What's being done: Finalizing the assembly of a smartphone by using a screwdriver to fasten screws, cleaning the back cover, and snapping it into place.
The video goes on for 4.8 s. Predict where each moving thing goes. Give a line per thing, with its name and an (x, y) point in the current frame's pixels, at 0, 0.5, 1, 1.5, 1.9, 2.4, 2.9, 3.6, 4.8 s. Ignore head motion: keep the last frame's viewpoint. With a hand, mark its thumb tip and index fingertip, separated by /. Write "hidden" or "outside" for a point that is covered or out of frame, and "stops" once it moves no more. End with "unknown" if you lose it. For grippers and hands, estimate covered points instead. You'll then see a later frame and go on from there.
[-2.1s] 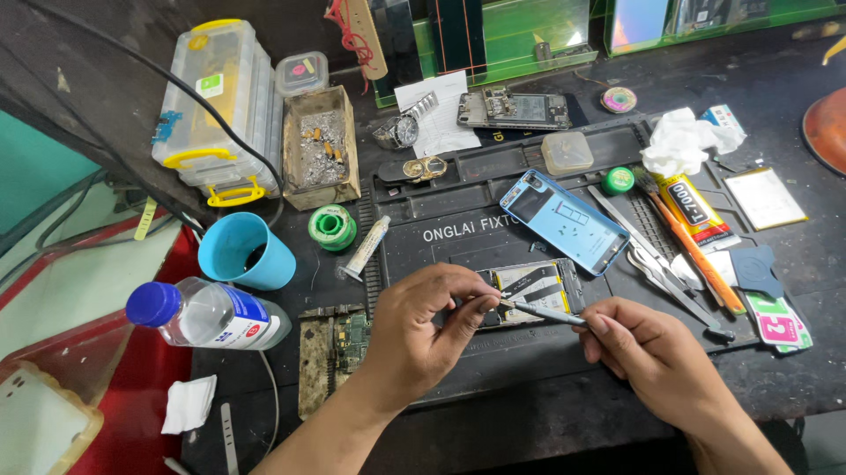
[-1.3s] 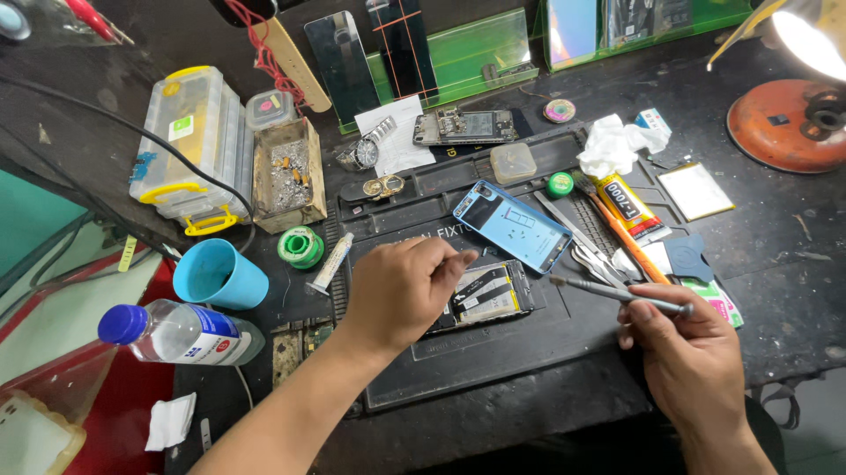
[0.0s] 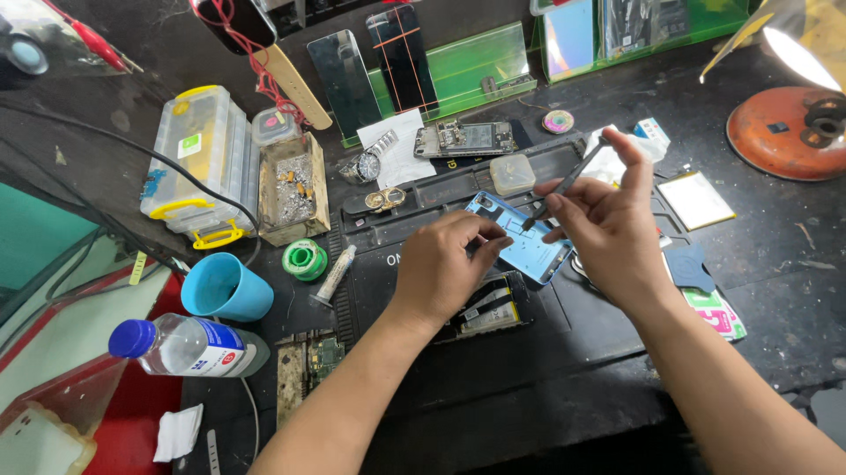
grey precision screwdriver: (566, 182) (551, 204) (545, 207) (538, 215) (538, 225) (537, 231) (476, 235) (465, 248) (440, 268)
left hand: (512, 240)/(500, 238) (497, 251)/(491, 249) (493, 249)/(490, 249) (497, 282)/(463, 210) (425, 364)/(417, 289) (448, 346)/(429, 286) (432, 345)/(429, 296) (431, 345)/(429, 298) (431, 353)/(426, 300)
right hand: (552, 202)/(599, 139) (532, 222)/(591, 165) (527, 229)/(581, 174) (538, 223)/(578, 190) (546, 211)/(556, 201) (545, 218)/(558, 197) (478, 248)/(498, 204) (469, 261)/(482, 219) (440, 277)/(459, 248)

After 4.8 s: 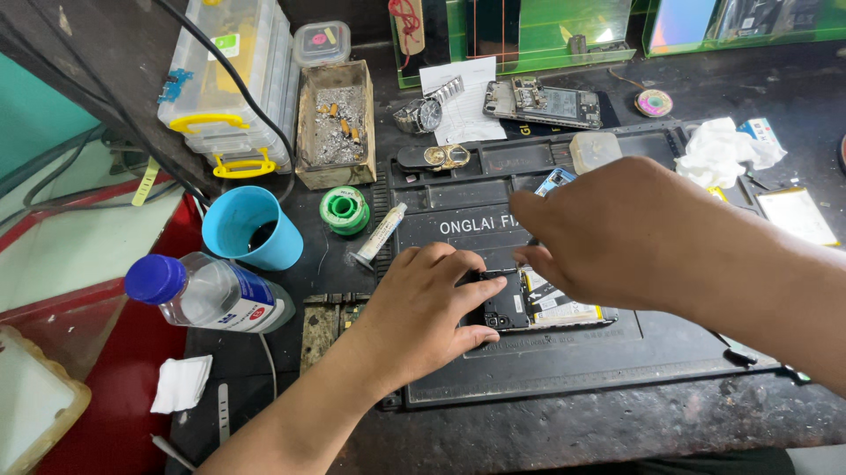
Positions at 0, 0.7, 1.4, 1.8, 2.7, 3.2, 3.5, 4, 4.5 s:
grey precision screwdriver: (530, 248) (528, 257) hidden hidden hidden (657, 160) (695, 166) (714, 152) (705, 150)
left hand: (492, 340)/(497, 281) (489, 340)/(478, 270) (486, 340)/(480, 272) (484, 341)/(480, 270) (484, 339)/(478, 269) (489, 337)/(496, 263) (514, 340)/(518, 275) (621, 292)/(611, 231) (618, 261)/(608, 230)
right hand: (529, 259)/(557, 229) (527, 245)/(566, 218) (523, 258)/(563, 229) (524, 260)/(545, 238) (511, 262)/(546, 242) (648, 174)/(671, 159) (713, 153)/(694, 151) (692, 182)/(731, 96) (685, 187)/(748, 83)

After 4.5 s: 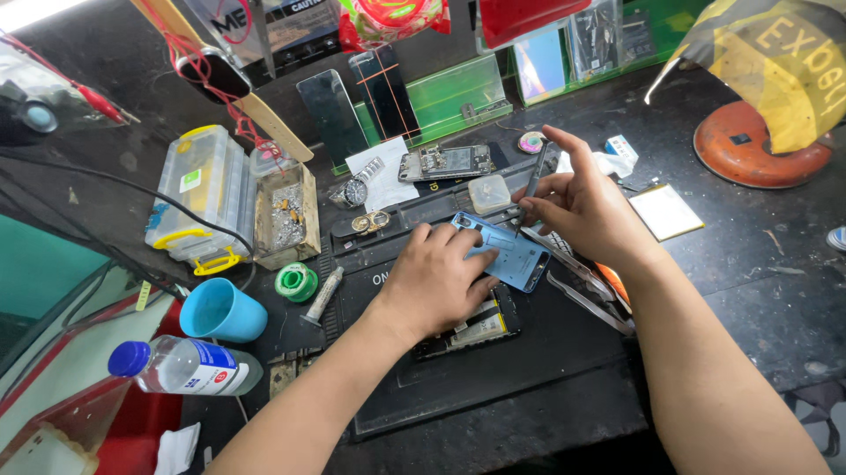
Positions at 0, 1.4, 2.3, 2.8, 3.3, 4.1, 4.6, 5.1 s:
grey precision screwdriver: (534, 181) (473, 221) (456, 278) (443, 286) (441, 289) (432, 288) hidden hidden
left hand: (496, 280)/(492, 256) (430, 315)/(408, 275) (414, 367)/(414, 317) (415, 365)/(415, 320) (414, 366)/(414, 320) (416, 374)/(395, 313) (415, 374)/(394, 316) (418, 373)/(401, 312)
right hand: (530, 211)/(545, 129) (468, 230)/(492, 185) (455, 298)/(471, 252) (445, 305)/(456, 266) (443, 309)/(451, 270) (430, 306)/(440, 273) (421, 302)/(471, 304) (434, 306)/(467, 296)

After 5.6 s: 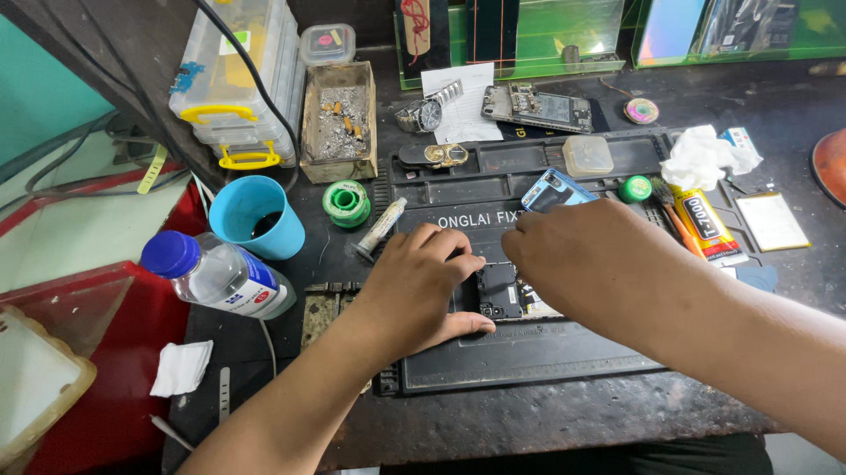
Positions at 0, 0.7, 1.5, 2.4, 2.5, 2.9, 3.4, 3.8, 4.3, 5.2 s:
grey precision screwdriver: hidden (588, 231) (671, 208) (609, 159) (606, 161) (591, 195) (594, 198) (618, 194) (622, 201) (623, 203)
opened smartphone with exposed battery: (529, 297) (542, 290) (546, 288) (482, 268) (502, 277) (534, 316) (528, 310) (532, 307) stops
left hand: (489, 332)/(479, 265) (488, 332)/(481, 262) (494, 328)/(485, 264) (424, 176)/(483, 163) (459, 178)/(504, 184) (549, 238)/(557, 235) (547, 246)/(543, 238) (534, 233)/(540, 236) stops
right hand: (564, 265)/(543, 267) (597, 244)/(601, 227) (656, 225)/(688, 162) (620, 157)/(647, 94) (620, 162)/(637, 102) (604, 193)/(607, 143) (598, 196)/(623, 143) (598, 215)/(678, 140) (586, 225)/(692, 152) (582, 231)/(697, 161)

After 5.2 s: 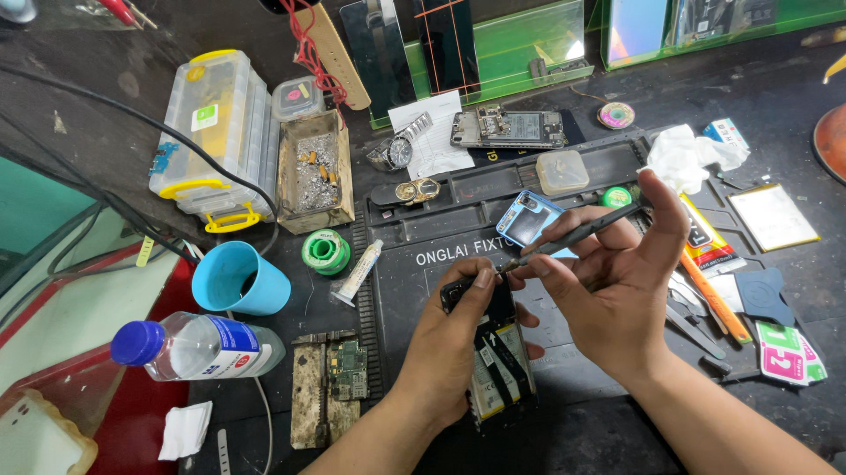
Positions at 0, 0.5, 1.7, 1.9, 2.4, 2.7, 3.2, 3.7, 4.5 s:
grey precision screwdriver: (572, 235) (573, 234) (545, 249) (544, 251) (546, 251) (554, 246) (553, 248) (554, 259) (541, 282)
opened smartphone with exposed battery: (497, 347) (495, 348) (483, 324) (489, 325) (493, 324) (498, 326) (501, 328) (491, 331) (461, 336)
left hand: (490, 272)/(500, 277) (481, 267)/(503, 272) (412, 267)/(454, 231) (423, 266)/(456, 235) (429, 267)/(459, 236) (440, 269)/(470, 238) (449, 270)/(474, 244) (456, 271)/(475, 247) (432, 255)/(474, 259)
right hand: (538, 266)/(637, 187) (537, 264)/(639, 182) (541, 264)/(593, 208) (537, 266)/(590, 211) (536, 266)/(594, 212) (548, 259)/(610, 205) (544, 260)/(607, 207) (562, 271)/(622, 231) (558, 298)/(560, 263)

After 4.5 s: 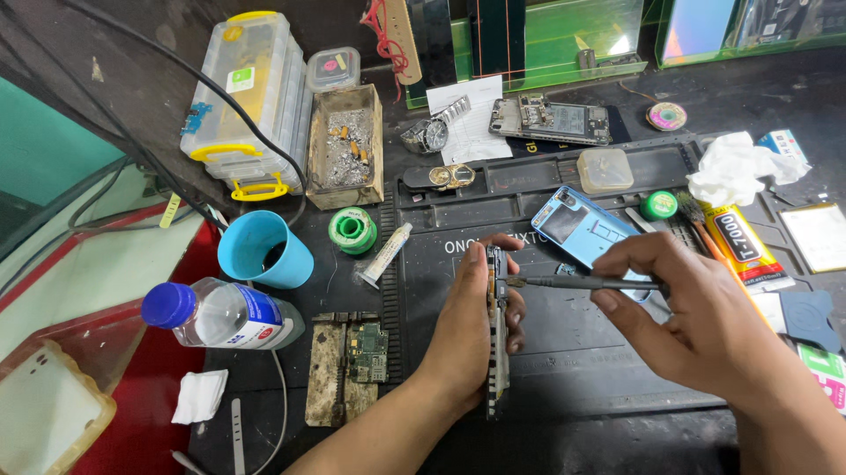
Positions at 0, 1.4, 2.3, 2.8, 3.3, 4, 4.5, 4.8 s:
grey precision screwdriver: (587, 282) (592, 283) (589, 292) (592, 299) (578, 301) (618, 283) (705, 205) (681, 214)
opened smartphone with exposed battery: (497, 330) (512, 340) (514, 341) (514, 343) (513, 344) (517, 345) (519, 328) (512, 333)
left hand: (475, 244)/(517, 252) (490, 257)/(531, 269) (490, 257)/(534, 274) (488, 260)/(533, 266) (489, 260)/(534, 271) (485, 256)/(537, 266) (485, 252)/(512, 231) (482, 255)/(511, 246)
right hand: (604, 301)/(609, 265) (606, 302)/(616, 266) (604, 306)/(601, 286) (580, 315)/(594, 296) (589, 328)/(629, 303) (620, 285)/(617, 276) (714, 204)/(724, 180) (660, 239)/(717, 156)

